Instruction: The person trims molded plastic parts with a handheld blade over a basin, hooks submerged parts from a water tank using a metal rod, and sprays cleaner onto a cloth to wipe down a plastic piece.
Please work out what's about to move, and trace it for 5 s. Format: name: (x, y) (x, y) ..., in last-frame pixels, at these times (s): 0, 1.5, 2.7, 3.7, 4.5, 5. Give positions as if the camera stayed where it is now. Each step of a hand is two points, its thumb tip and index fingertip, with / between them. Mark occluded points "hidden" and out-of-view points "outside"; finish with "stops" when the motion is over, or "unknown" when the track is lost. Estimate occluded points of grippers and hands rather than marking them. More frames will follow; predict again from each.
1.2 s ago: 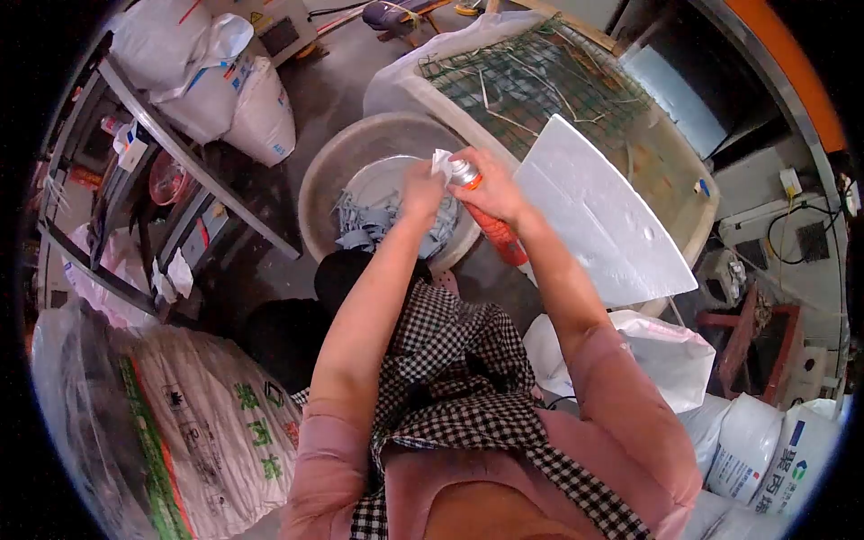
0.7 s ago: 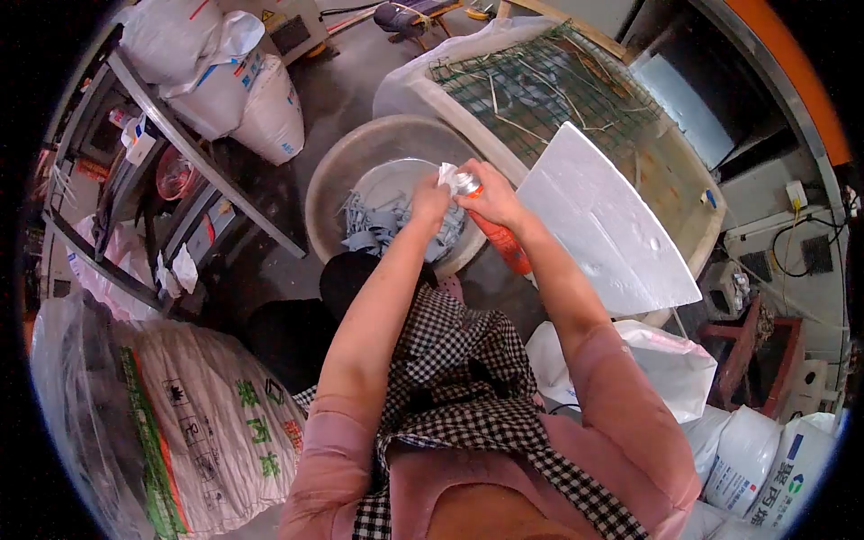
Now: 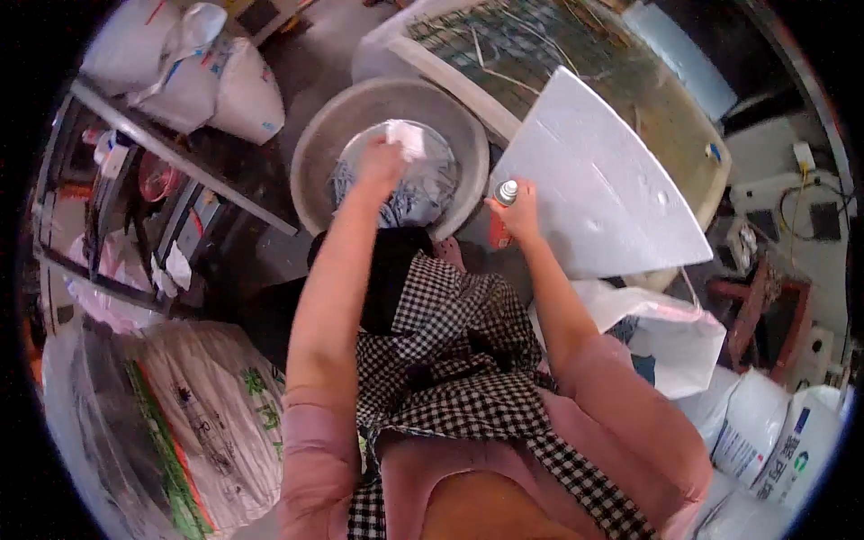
orange spray can: (502, 216) hidden hidden (521, 242) stops
white wiping cloth: (404, 139) (225, 193) (233, 193) (253, 179) (235, 170) (242, 134)
gray plastic lid with curved handle: hidden hidden (383, 205) (374, 204) (349, 123) (386, 117)
left hand: (395, 145)/(394, 136) (212, 191)/(221, 185) (222, 187)/(229, 184) (243, 174)/(248, 171) (227, 166)/(228, 167) (248, 150)/(235, 142)
right hand: (489, 201)/(514, 173) (348, 223)/(336, 229) (403, 197)/(411, 186) (371, 187)/(375, 201) (365, 150)/(356, 110) (377, 157)/(407, 84)

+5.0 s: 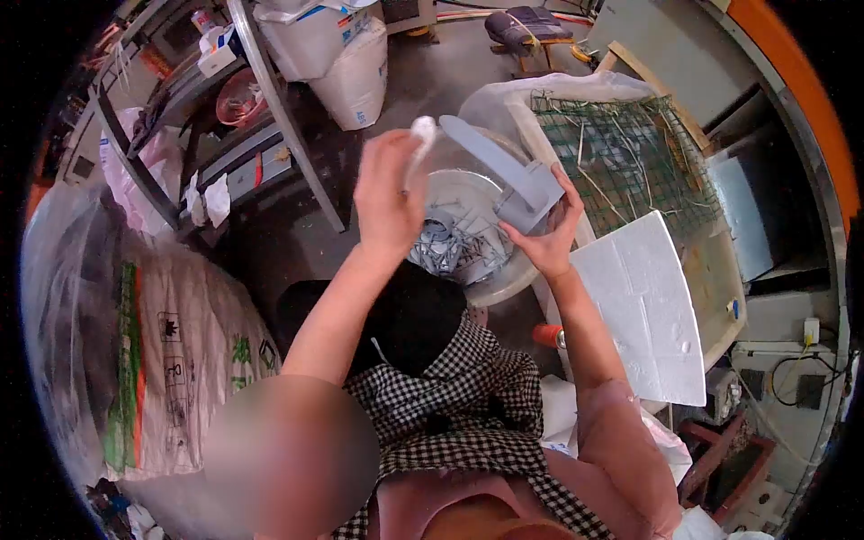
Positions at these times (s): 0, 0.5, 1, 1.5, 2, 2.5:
white wiping cloth: (421, 138) (509, 163) (411, 155) (414, 149) (458, 141) (414, 161)
gray plastic lid with curved handle: (527, 193) (532, 204) (524, 196) (530, 185) (516, 193) (493, 206)
left hand: (416, 156)/(411, 142) (477, 198)/(499, 174) (400, 172)/(405, 157) (403, 163)/(406, 144) (429, 181)/(452, 151) (397, 194)/(406, 163)
right hand: (503, 223)/(563, 178) (509, 235)/(568, 190) (541, 227)/(512, 225) (530, 203)/(542, 178) (505, 232)/(541, 181) (485, 246)/(528, 186)

